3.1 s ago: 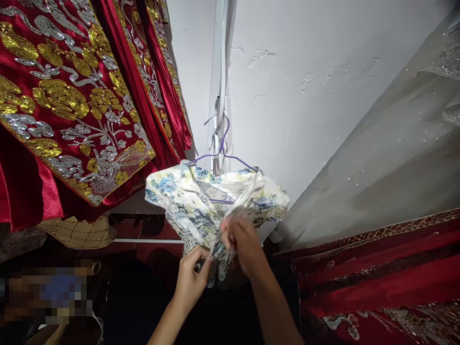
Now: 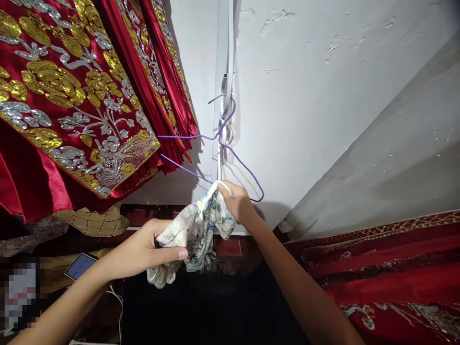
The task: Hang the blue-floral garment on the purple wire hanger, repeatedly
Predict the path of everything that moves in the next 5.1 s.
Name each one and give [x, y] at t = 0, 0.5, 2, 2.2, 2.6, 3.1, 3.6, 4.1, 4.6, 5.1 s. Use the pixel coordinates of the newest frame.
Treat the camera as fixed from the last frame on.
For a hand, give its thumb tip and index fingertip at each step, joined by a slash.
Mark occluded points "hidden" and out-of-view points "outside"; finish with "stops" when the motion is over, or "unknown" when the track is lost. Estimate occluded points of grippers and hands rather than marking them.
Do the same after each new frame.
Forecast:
blue-floral white garment: [194, 233] [225, 217] [236, 209] [240, 208] [247, 211] [205, 246] [171, 245] [216, 214] [218, 208] [219, 213]
purple wire hanger: [216, 161] [216, 161] [228, 158] [230, 152] [238, 135] [189, 192] [153, 215] [208, 148] [223, 145] [220, 171]
left hand: [186, 245]/[171, 249] [182, 191]/[172, 193] [175, 168]/[175, 175] [177, 155]/[181, 156] [218, 157]/[222, 143] [207, 198]/[213, 189] [153, 194]/[147, 200] [197, 213]/[205, 191] [214, 219]/[211, 223] [218, 241]/[217, 243]
right hand: [222, 185]/[217, 187] [264, 192]/[266, 198] unknown

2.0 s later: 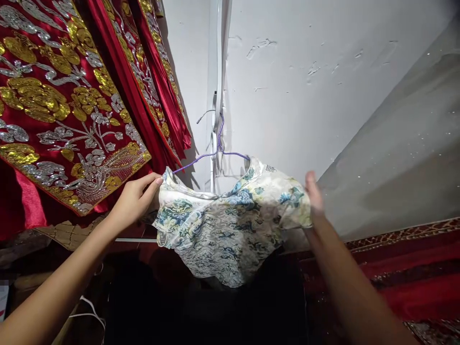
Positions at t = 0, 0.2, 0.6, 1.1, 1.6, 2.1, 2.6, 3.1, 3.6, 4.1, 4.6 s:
blue-floral white garment: [226, 222] [229, 223] [233, 227] [190, 267] [154, 265] [204, 229] [208, 222] [210, 226] [210, 226] [207, 228] [210, 220]
purple wire hanger: [218, 171] [217, 167] [217, 155] [169, 212] [135, 234] [192, 164] [208, 161] [207, 186] [208, 191] [210, 191] [205, 182]
left hand: [164, 180]/[165, 187] [166, 167]/[171, 168] [204, 173]/[209, 158] [192, 215]/[200, 204] [136, 211]/[130, 217] [185, 228]/[194, 205] [204, 233]/[202, 237] [208, 256]/[208, 258] [212, 236]/[213, 239] [212, 239]/[211, 247] [222, 262]/[223, 276]

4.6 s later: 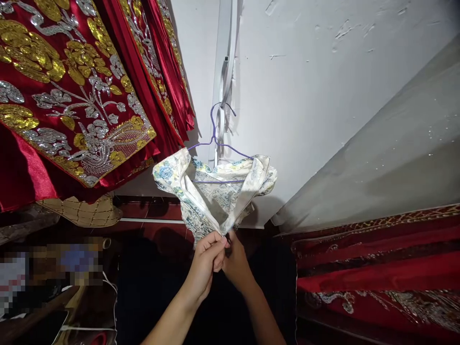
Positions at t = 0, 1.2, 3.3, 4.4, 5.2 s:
blue-floral white garment: [214, 199] [221, 197] [180, 283] [207, 225] [228, 217]
left hand: [226, 237]/[227, 250] [223, 174]/[221, 184] [196, 270]/[202, 265] [156, 217]/[156, 218] [184, 168]/[179, 177]
right hand: [218, 245]/[218, 237] [228, 170]/[224, 173] [216, 255]/[202, 228] [240, 193]/[239, 197] [281, 205]/[287, 167]

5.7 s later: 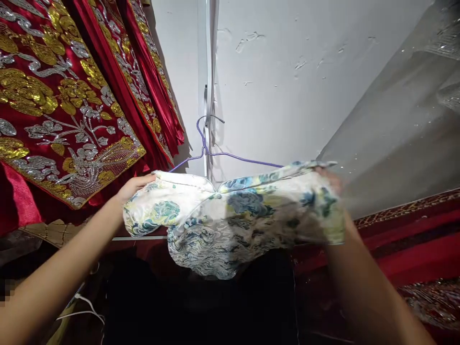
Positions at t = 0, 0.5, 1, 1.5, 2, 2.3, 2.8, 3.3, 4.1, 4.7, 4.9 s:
blue-floral white garment: [209, 223] [204, 219] [206, 227] [227, 304] [230, 224] [230, 204] [219, 206] [182, 206] [199, 198] [198, 194] [196, 194]
purple wire hanger: [208, 172] [207, 167] [195, 191] [166, 207] [225, 151] [239, 138] [213, 149] [205, 138] [201, 148] stops

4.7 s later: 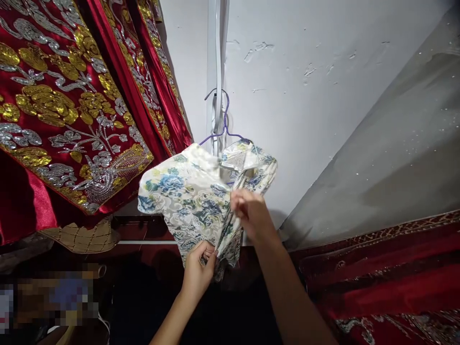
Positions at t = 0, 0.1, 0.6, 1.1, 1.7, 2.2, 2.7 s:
blue-floral white garment: [205, 201] [204, 201] [212, 201] [214, 202] [221, 266] [225, 283] [216, 274]
left hand: [216, 252]/[214, 261] [213, 249]/[210, 259] [214, 166]/[217, 160] [155, 208]/[157, 201] [210, 239]/[215, 238] [223, 260]/[234, 246] [181, 278]/[174, 281]
right hand: [233, 194]/[229, 203] [231, 168]/[225, 176] [222, 174]/[219, 186] [223, 233]/[224, 247] [231, 248]/[228, 263] [236, 228]/[203, 250] [245, 242]/[234, 244]

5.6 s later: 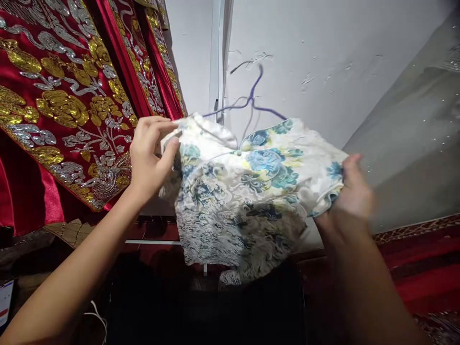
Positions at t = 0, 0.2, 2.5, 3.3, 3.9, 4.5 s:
blue-floral white garment: [244, 196] [260, 207] [215, 195] [214, 198] [210, 205] [211, 209]
purple wire hanger: [248, 115] [245, 121] [205, 152] stops
left hand: [177, 141]/[181, 133] [198, 145]/[210, 137] [213, 257]/[223, 267] [217, 226]/[215, 231] [212, 159]/[213, 161] [162, 211]/[170, 211]
right hand: [359, 157]/[329, 156] [315, 219]/[282, 194] [215, 201]/[214, 212] [217, 190]/[217, 198] [214, 167]/[214, 177] [217, 232]/[221, 246]

